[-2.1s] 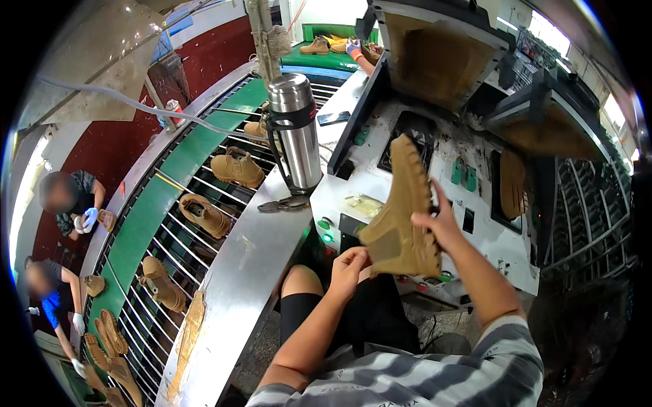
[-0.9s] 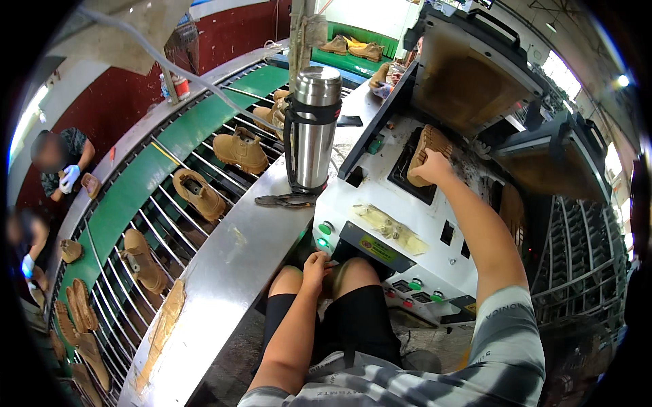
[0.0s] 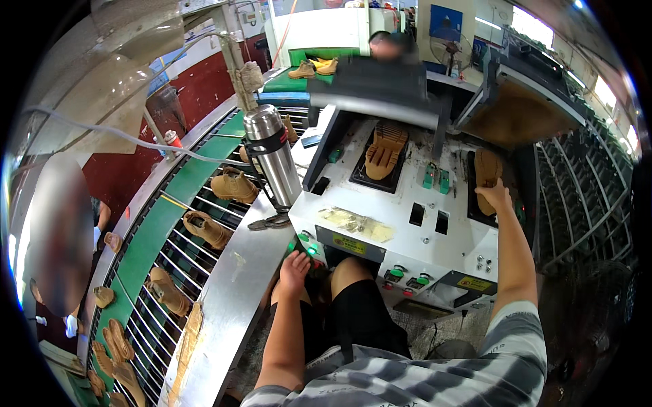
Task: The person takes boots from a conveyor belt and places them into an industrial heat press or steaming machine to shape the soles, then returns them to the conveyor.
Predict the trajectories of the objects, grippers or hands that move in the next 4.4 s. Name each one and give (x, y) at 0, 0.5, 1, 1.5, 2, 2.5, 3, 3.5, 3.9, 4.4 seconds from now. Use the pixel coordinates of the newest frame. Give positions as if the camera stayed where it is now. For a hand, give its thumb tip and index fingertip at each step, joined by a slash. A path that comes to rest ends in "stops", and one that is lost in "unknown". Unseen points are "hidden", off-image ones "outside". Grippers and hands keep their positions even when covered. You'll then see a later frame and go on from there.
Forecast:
tan boot with side flap: (488, 178) (511, 188) (465, 209) (186, 261) (181, 250) (194, 246) stops
tan boot with side flap: hidden hidden outside outside outside (133, 313) (139, 307) (160, 334) (208, 292) (397, 247)
left hand: (290, 256)/(298, 252) (295, 266)/(302, 263) (360, 282)/(361, 257) (184, 276)/(187, 267) (197, 258)/(181, 261) (161, 322)/(146, 314) (155, 326)/(140, 311) (157, 352)/(160, 342) (241, 316)/(244, 303) (334, 292)/(335, 288)
right hand: (480, 192)/(501, 177) (502, 212)/(525, 200) (452, 240)/(460, 221) (308, 293)/(303, 268) (270, 292)/(265, 280) (254, 287)/(256, 288) (252, 289)/(255, 289) (250, 293)/(253, 291) (262, 292)/(244, 282) (412, 271)/(393, 247)

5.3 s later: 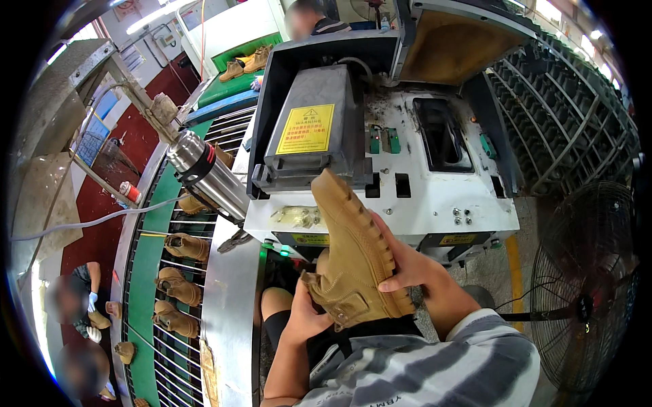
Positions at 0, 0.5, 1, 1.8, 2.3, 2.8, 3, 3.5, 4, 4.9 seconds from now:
tan boot with elastic side panel: hidden hidden hidden (319, 129) (319, 129) (311, 130) (331, 124) (320, 126) (267, 215) (154, 346)
tan boot with side flap: (354, 256) (432, 168) (453, 116) (442, 131) stops
left hand: (346, 308)/(323, 272) (313, 278)/(313, 278) (282, 293)/(283, 297) (337, 277)/(337, 276) (403, 260)/(402, 261) (297, 268)/(302, 274) (303, 260)/(306, 264) (310, 267)/(308, 260) (262, 263)/(272, 239) (159, 348)/(155, 351)
right hand: (379, 291)/(369, 209) (443, 184)/(455, 132) (446, 109)/(464, 85) (468, 179)/(474, 168) (480, 257)/(470, 261) (317, 150)/(327, 133) (308, 125)/(338, 100) (330, 138)/(352, 100) (288, 241)/(297, 191) (290, 228)/(278, 205)

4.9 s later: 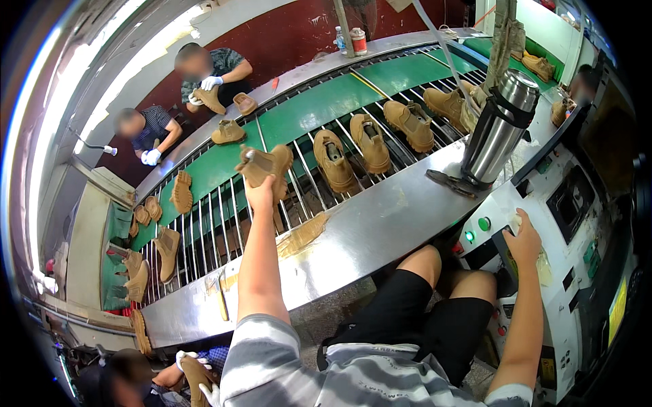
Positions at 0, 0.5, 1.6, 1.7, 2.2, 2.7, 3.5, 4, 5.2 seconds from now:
tan boot with elastic side panel: (267, 169) (287, 179) (310, 176) stops
tan boot with elastic side panel: (181, 191) (181, 191) (178, 190) (179, 188) (185, 188) (211, 191) (433, 279) (551, 296) (544, 312)
left hand: (272, 177)/(260, 173) (305, 196)/(282, 193) (194, 199)/(177, 208) (192, 197)/(175, 207) (197, 198)/(187, 202) (212, 206)/(209, 207) (354, 231)/(344, 255) (491, 313)/(495, 301) (484, 326)/(484, 314)
right hand: (508, 234)/(519, 210) (512, 232)/(521, 214) (300, 248)/(301, 245) (301, 249)/(300, 246) (301, 254)/(302, 251) (294, 247)/(296, 241) (434, 321)/(451, 255) (551, 310)/(539, 277) (530, 341)/(557, 284)

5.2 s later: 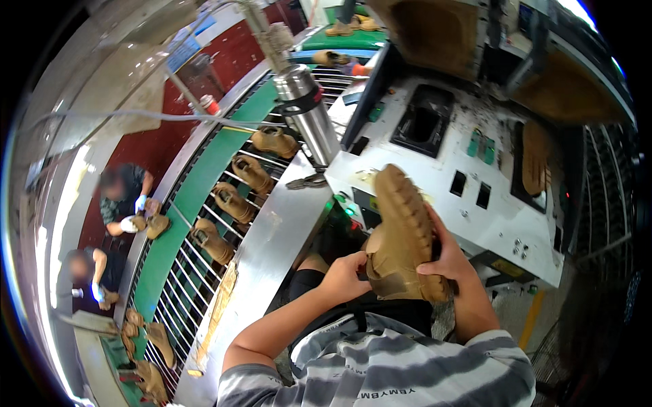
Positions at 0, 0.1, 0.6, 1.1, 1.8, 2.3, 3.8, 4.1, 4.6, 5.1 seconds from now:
tan boot with elastic side panel: (404, 239) (408, 235) (419, 234) (431, 235) (469, 196) (447, 105) (430, 109) stops
left hand: (375, 280)/(366, 270) (377, 272)/(372, 261) (380, 269)/(380, 241) (373, 268)/(374, 263) (354, 254)/(357, 252) (291, 237)/(290, 244) (288, 236)/(288, 243) (288, 236)/(287, 244) (302, 240)/(299, 236) (333, 225)/(341, 221)
right hand: (417, 270)/(426, 202) (424, 264)/(433, 203) (433, 257)/(439, 209) (439, 261)/(440, 219) (498, 195)/(474, 172) (439, 82)/(466, 82) (408, 116)/(426, 113) (409, 120)/(424, 114) (486, 155)/(497, 139) (530, 166)/(550, 151)

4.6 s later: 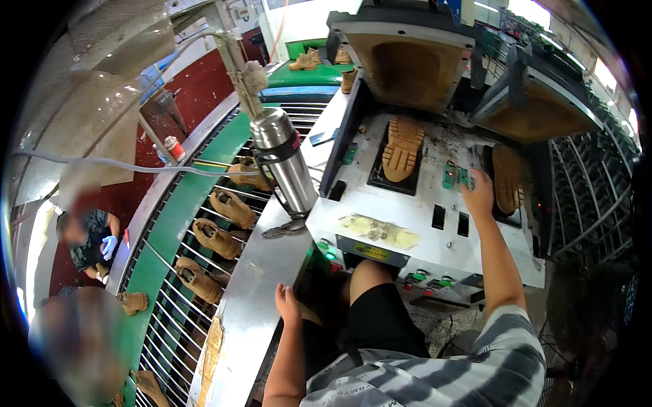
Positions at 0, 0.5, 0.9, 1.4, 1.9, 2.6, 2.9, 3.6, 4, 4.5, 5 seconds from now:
tan boot with side flap: (507, 179) (506, 176) (527, 179) (486, 227) (226, 313) (191, 292) (197, 289) stops
tan boot with side flap: (132, 302) (132, 302) (132, 302) (132, 302) (132, 302) (132, 302) (132, 302) (139, 291) (163, 337) (225, 325) (388, 269)
left hand: (287, 286)/(283, 281) (318, 268)/(324, 264) (295, 302)/(300, 300) (348, 312)/(350, 295) (222, 341)/(226, 324) (210, 306)/(190, 304) (181, 305)/(166, 309) (143, 289)/(140, 297) (173, 351)/(175, 343) (257, 360)/(245, 339) (337, 309)/(340, 305)
right hand: (460, 184)/(470, 168) (502, 186)/(519, 169) (511, 213)/(540, 203) (456, 259)/(473, 239) (289, 339)/(279, 318) (231, 309)/(235, 306) (233, 309)/(238, 308) (234, 314)/(237, 313) (229, 312)/(235, 310) (249, 302)/(234, 310) (406, 283)/(386, 252)

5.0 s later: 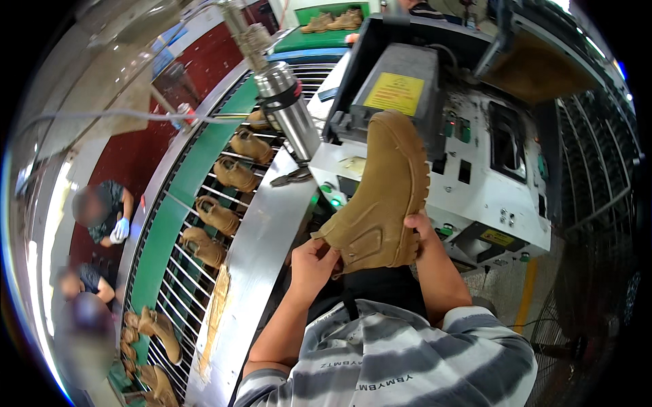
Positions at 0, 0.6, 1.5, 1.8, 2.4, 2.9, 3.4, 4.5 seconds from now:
tan boot with elastic side panel: hidden hidden hidden hidden (403, 100) (403, 100) (404, 100) (187, 272)
tan boot with side flap: (380, 198) (392, 205) (521, 123) (509, 134) (512, 138) (512, 138) hidden hidden
left hand: (333, 246)/(336, 243) (369, 249)/(375, 227) (263, 257)/(268, 263) (261, 256)/(268, 262) (414, 250)/(412, 250) (366, 226)/(365, 227) (274, 249)/(274, 255) (185, 288)/(188, 276)
right hand: (402, 219)/(383, 191) (405, 247)/(416, 168) (515, 115)/(535, 94) (501, 125)/(522, 111) (537, 241)/(535, 245) (443, 269)/(443, 267) (385, 99)/(415, 87) (264, 285)/(263, 283)

